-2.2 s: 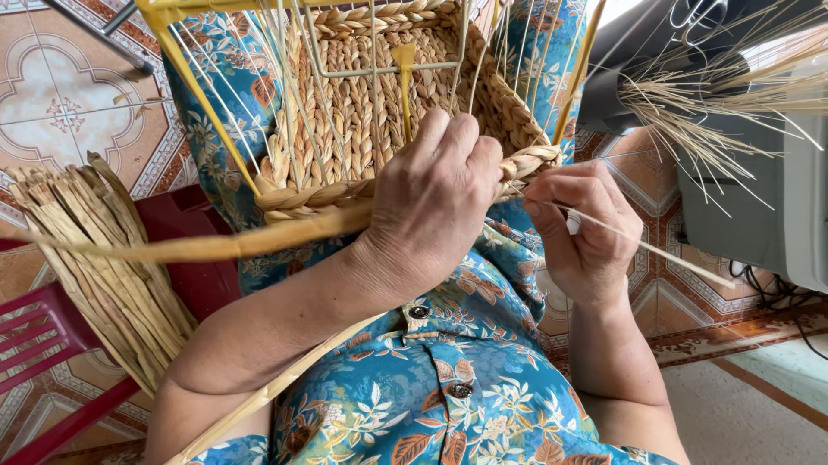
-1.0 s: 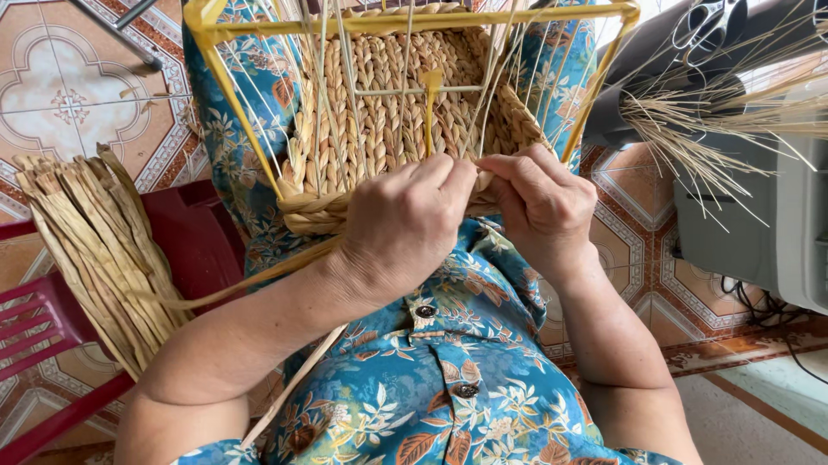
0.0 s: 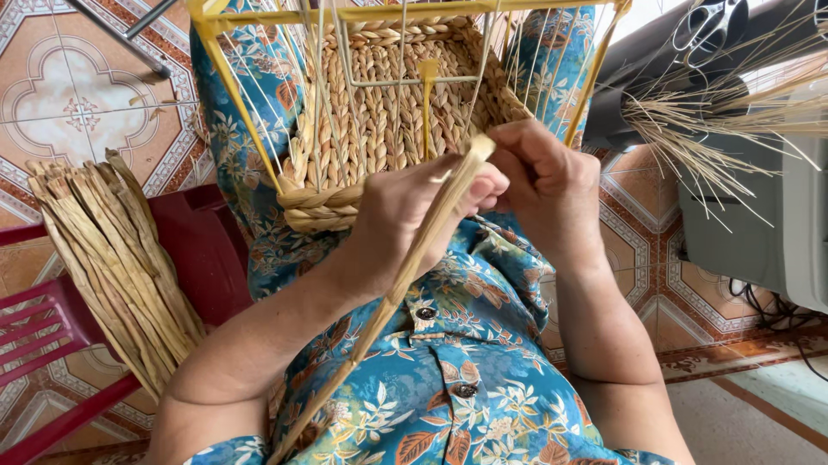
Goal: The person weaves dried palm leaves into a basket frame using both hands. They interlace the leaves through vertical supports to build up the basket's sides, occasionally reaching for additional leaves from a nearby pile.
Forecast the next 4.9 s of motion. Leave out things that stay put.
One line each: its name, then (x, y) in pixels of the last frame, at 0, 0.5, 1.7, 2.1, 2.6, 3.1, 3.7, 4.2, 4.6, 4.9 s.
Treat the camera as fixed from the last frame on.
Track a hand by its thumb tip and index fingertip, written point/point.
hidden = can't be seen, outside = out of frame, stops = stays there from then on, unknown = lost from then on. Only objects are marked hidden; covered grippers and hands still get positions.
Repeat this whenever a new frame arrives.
long dried palm leaf strand: hidden hidden (224, 237) (239, 155) (173, 273) (423, 185) (418, 177) (387, 226) (361, 265) (343, 294)
dried palm leaf strand: (408, 271) (234, 94) (166, 199) (201, 217) (233, 319) (406, 256) (185, 264) (165, 215) (431, 51) (510, 44)
left hand: (489, 187)/(502, 164) (448, 224)/(418, 142) (435, 171)/(432, 157) (458, 170)/(452, 179) (461, 217)/(462, 170) (393, 213)/(387, 185) (396, 190)/(388, 165) (398, 151)/(385, 137) (423, 149)/(426, 146) (430, 122)/(425, 129)
right hand: (498, 150)/(497, 144) (486, 155)/(478, 144) (454, 186)/(456, 154) (479, 162)/(487, 144) (459, 176)/(454, 159) (467, 157)/(477, 158) (443, 179)/(439, 160) (445, 173)/(452, 159) (461, 148)/(475, 134) (440, 153)/(438, 145)

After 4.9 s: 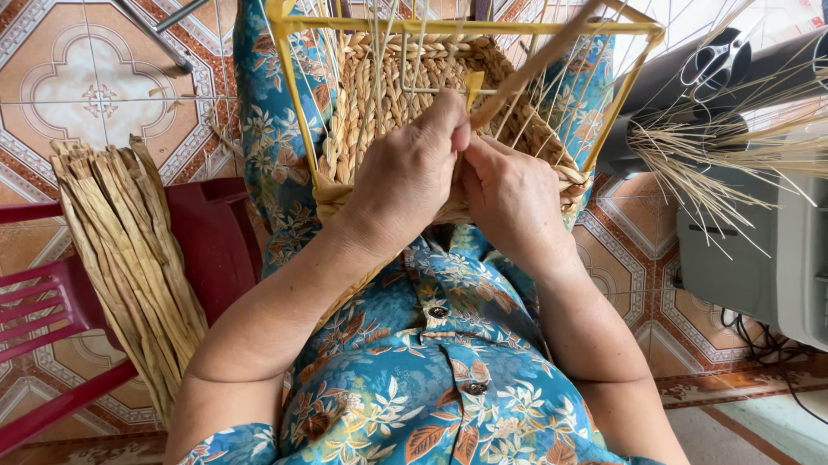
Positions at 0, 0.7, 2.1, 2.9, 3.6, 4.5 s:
long dried palm leaf strand: (356, 291) (356, 291) (224, 413) (295, 140) (388, 196) hidden
dried palm leaf strand: (537, 65) (477, 107) (184, 208) (202, 208) (201, 292) (344, 79)
left hand: (455, 131)/(450, 137) (346, 166)/(358, 152) (397, 208)/(419, 175) (444, 164)/(445, 150) (370, 214)/(355, 192) (428, 169)/(431, 164)
right hand: (461, 161)/(459, 154) (519, 191)/(520, 176) (481, 194)/(475, 156) (475, 169)/(475, 158) (448, 173)/(455, 169) (448, 164)/(454, 155)

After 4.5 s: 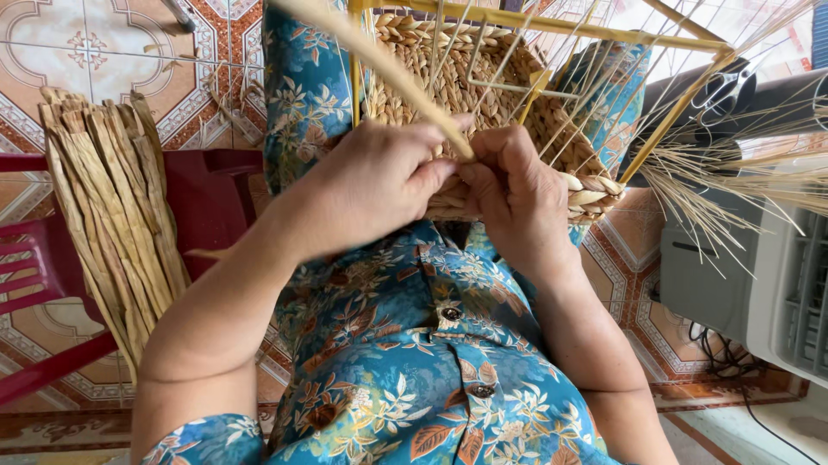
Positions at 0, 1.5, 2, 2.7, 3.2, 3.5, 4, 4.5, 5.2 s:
long dried palm leaf strand: hidden (79, 270) (172, 143) (204, 102) (311, 185) (102, 272) (372, 177) (369, 173) (251, 107)
dried palm leaf strand: (375, 58) (145, 170) (124, 158) (97, 142) (146, 231) (161, 306) (361, 213) (381, 162) (413, 85)
left hand: (452, 163)/(453, 158) (369, 183)/(369, 157) (402, 171)/(393, 179) (385, 217)/(363, 197) (425, 135)/(427, 141) (337, 211)/(328, 104) (351, 195)/(335, 173) (342, 177)/(342, 160) (394, 175)/(400, 165)
right hand: (471, 160)/(478, 152) (424, 188)/(423, 158) (439, 175)/(432, 160) (437, 164)/(443, 152) (457, 152)/(455, 142) (433, 158)/(427, 150) (427, 154)/(442, 152) (404, 186)/(405, 157) (426, 150)/(431, 137)

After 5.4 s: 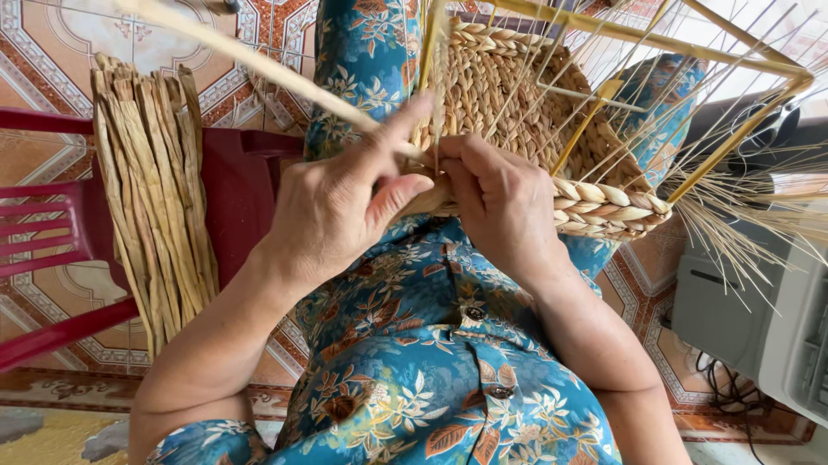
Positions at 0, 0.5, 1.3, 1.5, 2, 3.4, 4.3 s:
woven basket with yellow frame: (530, 123) (535, 122) (539, 123) (538, 120) (534, 123) (531, 125) (511, 121)
long dried palm leaf strand: (272, 71) (247, 142) (546, 261) stops
dried palm leaf strand: (459, 83) (451, 74) (437, 58) (430, 35) (441, 25) hidden (475, 247)
left hand: (421, 180)/(419, 139) (386, 191)/(409, 150) (404, 140)/(412, 114) (410, 120)/(436, 89) (344, 137)/(363, 132) (406, 163)/(399, 149) (265, 0)/outside
right hand: (447, 160)/(448, 152) (488, 146)/(492, 136) (449, 145)/(472, 124) (429, 138)/(438, 133) (502, 157)/(488, 135) (439, 175)/(445, 103) (705, 208)/(739, 152)

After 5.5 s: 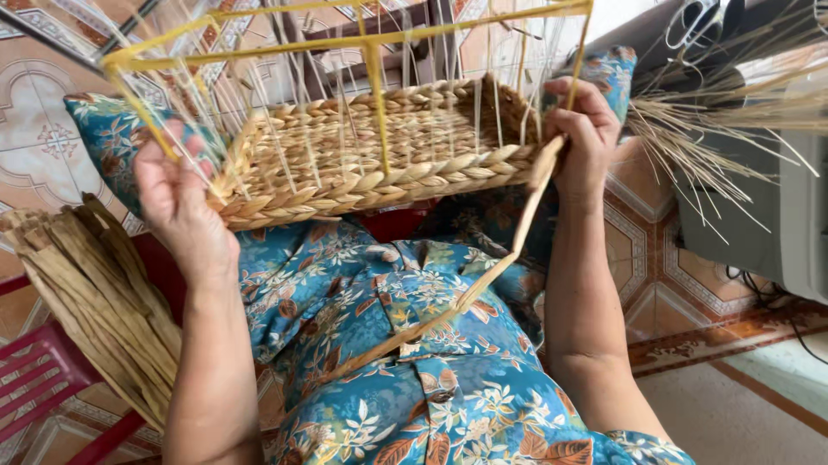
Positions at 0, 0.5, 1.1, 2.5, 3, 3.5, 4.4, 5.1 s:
woven basket with yellow frame: (375, 142) (377, 135) (356, 135) (370, 127) (370, 127) (370, 127) (370, 127) (364, 132)
dried palm leaf strand: (543, 161) (527, 117) (573, 56) (446, 106) stops
tan dried palm leaf strip: hidden hidden hidden hidden (159, 310) (149, 306) (297, 202) (326, 216)
left hand: (182, 149)/(167, 128) (170, 136)/(120, 100) (540, 119)/(535, 113) (148, 249)/(121, 250) (145, 251)/(138, 251) (88, 220)/(68, 215) (495, 179)/(497, 161) (527, 135)/(518, 129)
right hand: (562, 106)/(553, 76) (548, 123)/(547, 98) (539, 106)/(542, 102) (681, 98)/(663, 103) (684, 94)/(675, 90) (677, 97)/(668, 91) (562, 153)/(558, 140) (547, 148)/(561, 144)

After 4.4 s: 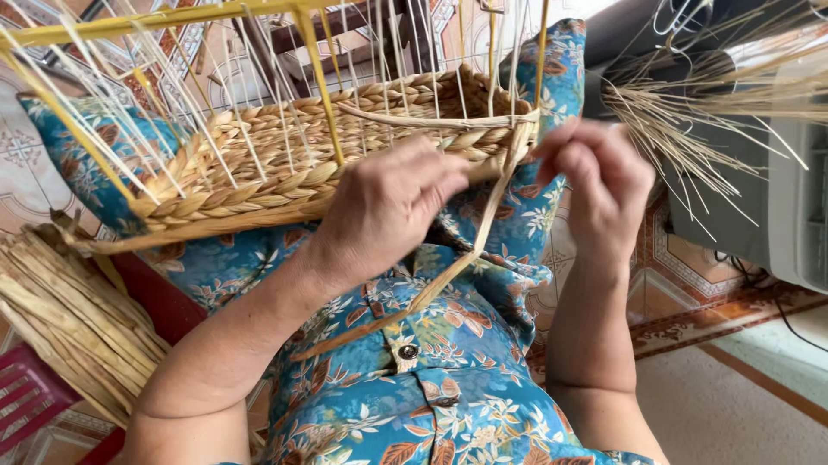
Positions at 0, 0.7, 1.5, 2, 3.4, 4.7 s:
long dried palm leaf strand: (446, 278) (446, 278) (383, 147) (342, 62) hidden hidden
tan dried palm leaf strip: (259, 220) (296, 228) (502, 139) (196, 307) (256, 217) (249, 263)
left hand: (470, 186)/(472, 167) (506, 134)/(496, 128) (465, 167)/(481, 129) (485, 132)/(462, 136) (430, 149)/(443, 121) (428, 161)/(407, 123)
right hand: (541, 155)/(536, 141) (527, 147)/(540, 143) (534, 92)/(531, 90) (490, 110)/(497, 103) (498, 115)/(496, 102) (461, 119)/(468, 115)

